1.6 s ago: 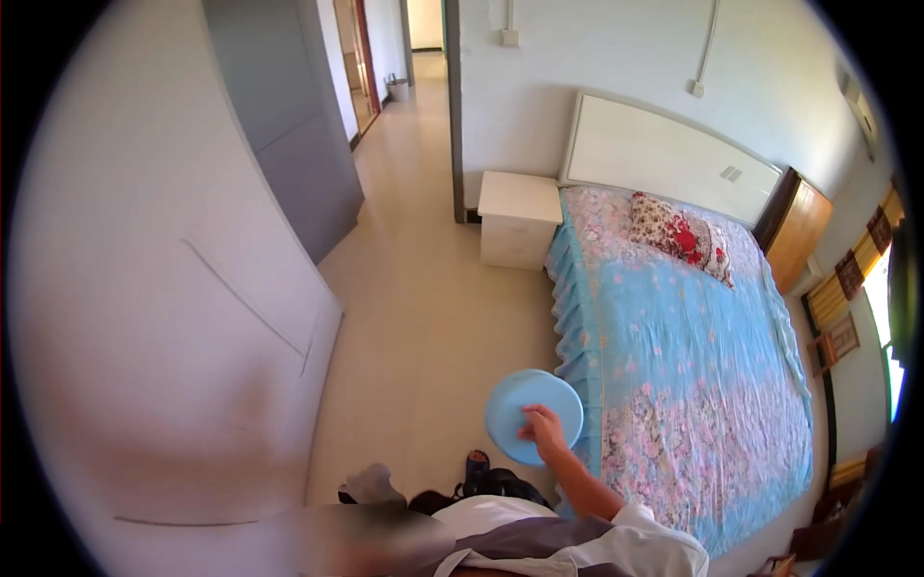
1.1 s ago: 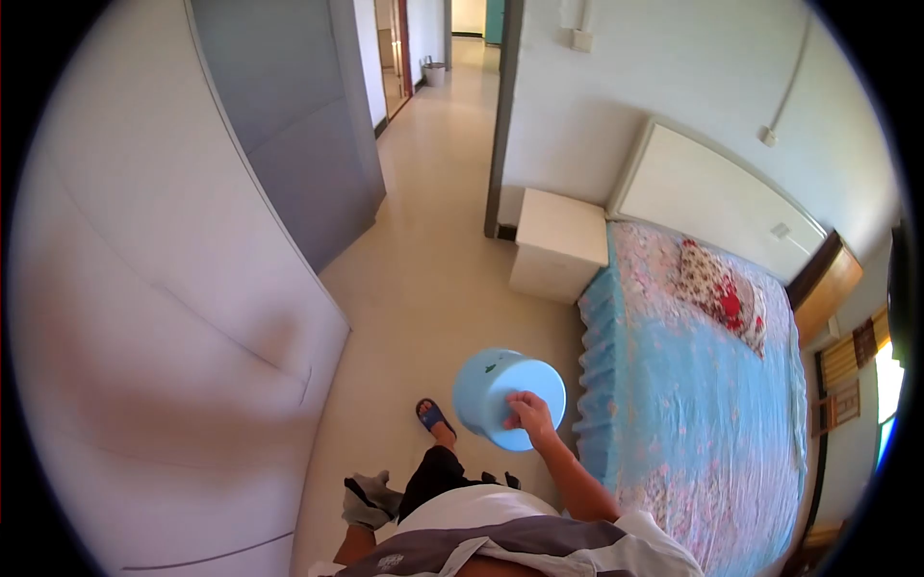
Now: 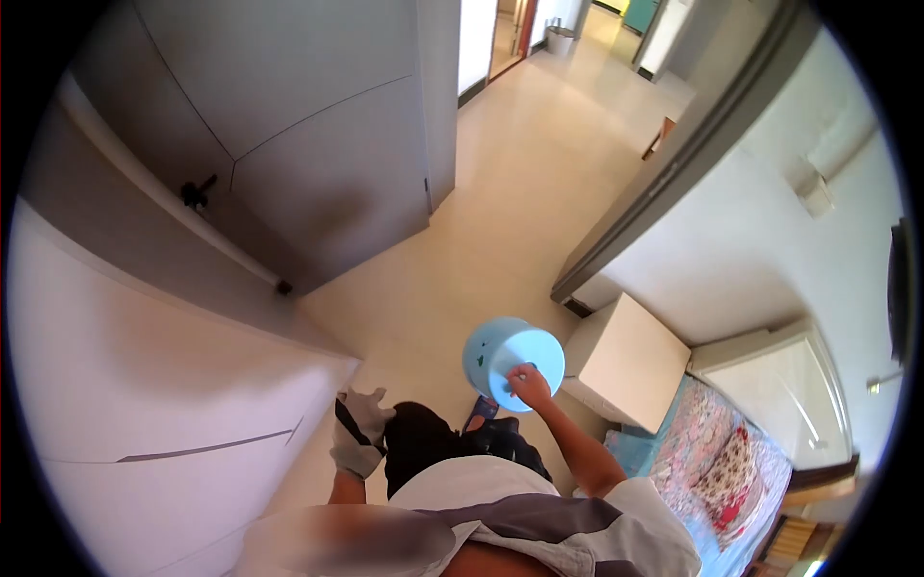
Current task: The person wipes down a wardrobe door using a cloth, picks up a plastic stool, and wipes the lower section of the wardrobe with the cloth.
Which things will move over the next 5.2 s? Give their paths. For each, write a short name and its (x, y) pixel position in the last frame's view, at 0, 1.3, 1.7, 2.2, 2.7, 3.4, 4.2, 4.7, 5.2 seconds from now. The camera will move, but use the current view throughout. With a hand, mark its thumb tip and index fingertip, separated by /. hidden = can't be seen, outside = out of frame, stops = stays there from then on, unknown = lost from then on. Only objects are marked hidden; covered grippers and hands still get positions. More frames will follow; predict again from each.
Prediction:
light blue plastic stool: (514, 364) (427, 237) (413, 242) (444, 260) (469, 266) (489, 264) (471, 278) hidden hidden
grey cloth with black stripes: (361, 428) (338, 238) (353, 261) (366, 271) (379, 299) (377, 318) (379, 300) (397, 283) (382, 167)
left hand: (385, 416)/(388, 406) (354, 226)/(339, 221) (357, 241)/(347, 240) (364, 261)/(350, 262) (373, 290)/(357, 293) (374, 308)/(361, 315) (373, 290)/(358, 295) (409, 270)/(394, 267) (409, 270)/(401, 266)
right hand: (513, 378)/(512, 379) (439, 246)/(441, 247) (429, 248)/(431, 248) (465, 255)/(465, 254) (496, 250)/(492, 250) (512, 245)/(511, 244) (460, 281)/(459, 280) (387, 271)/(385, 284) (391, 152)/(380, 159)

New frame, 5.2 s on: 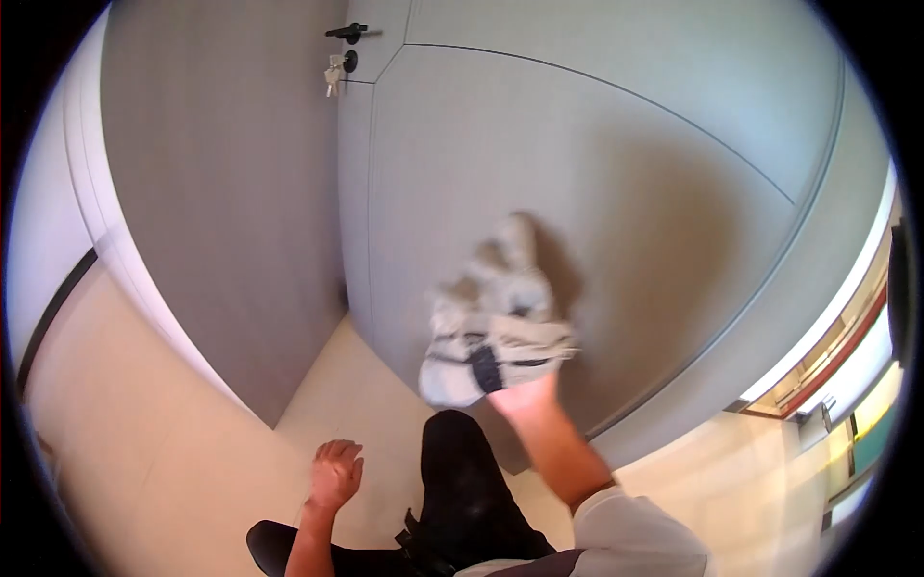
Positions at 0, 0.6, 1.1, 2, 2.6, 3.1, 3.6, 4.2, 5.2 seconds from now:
grey cloth with black stripes: (494, 320) (583, 339) (692, 279) (502, 466) (468, 424) (488, 472) (487, 405) (530, 354) (469, 302)
left hand: (358, 460)/(358, 445) (364, 477)/(362, 460) (356, 474)/(354, 455) (333, 478)/(330, 461) (341, 475)/(338, 459) (328, 483)/(325, 467) (333, 476)/(330, 460) stops
right hand: (537, 321)/(509, 306) (568, 366)/(563, 337) (689, 280)/(693, 244) (512, 472)/(509, 466) (489, 439)/(486, 433) (500, 477)/(494, 471) (501, 419)/(503, 418) (543, 358)/(541, 334) (470, 308)/(474, 296)

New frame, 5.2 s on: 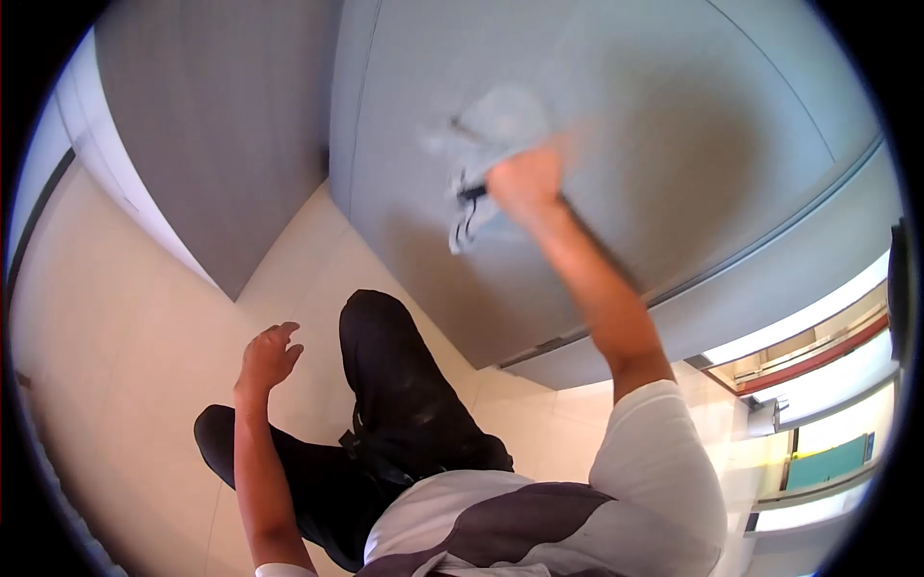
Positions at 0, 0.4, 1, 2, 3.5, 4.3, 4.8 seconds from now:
grey cloth with black stripes: (488, 151) (457, 293) (434, 202) (432, 303) (438, 22) (392, 37) (355, 138)
right hand: (489, 157)/(495, 147) (468, 297)/(467, 295) (433, 196)/(429, 181) (435, 312)/(437, 309) (444, 5)/(451, 3) (402, 24)/(407, 25) (354, 131)/(355, 126)

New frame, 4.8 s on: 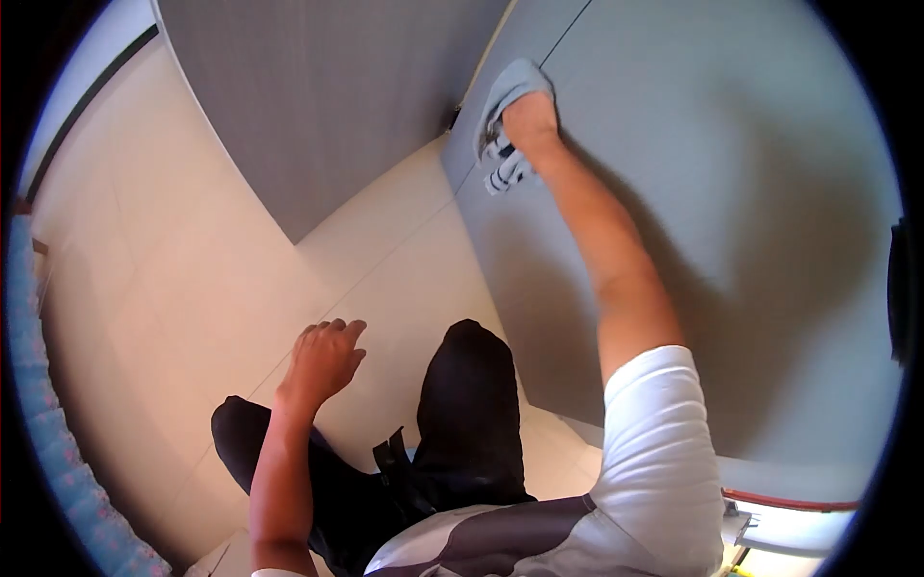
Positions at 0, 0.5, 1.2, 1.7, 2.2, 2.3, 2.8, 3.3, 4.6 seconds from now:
grey cloth with black stripes: (510, 118) (463, 180) (479, 280) (547, 390) outside outside (559, 2) outside (540, 31)
left hand: (358, 353)/(358, 329) (353, 347)/(356, 317) (348, 337)/(349, 311) (359, 369)/(359, 340) (357, 364)/(356, 342) (364, 362)/(362, 340) (373, 335)/(374, 309) (507, 136)/(490, 86) outside
right hand: (513, 110)/(513, 103) (459, 174)/(460, 167) (489, 305)/(496, 306) (528, 381)/(533, 381) outside outside outside outside (510, 18)/(512, 18)

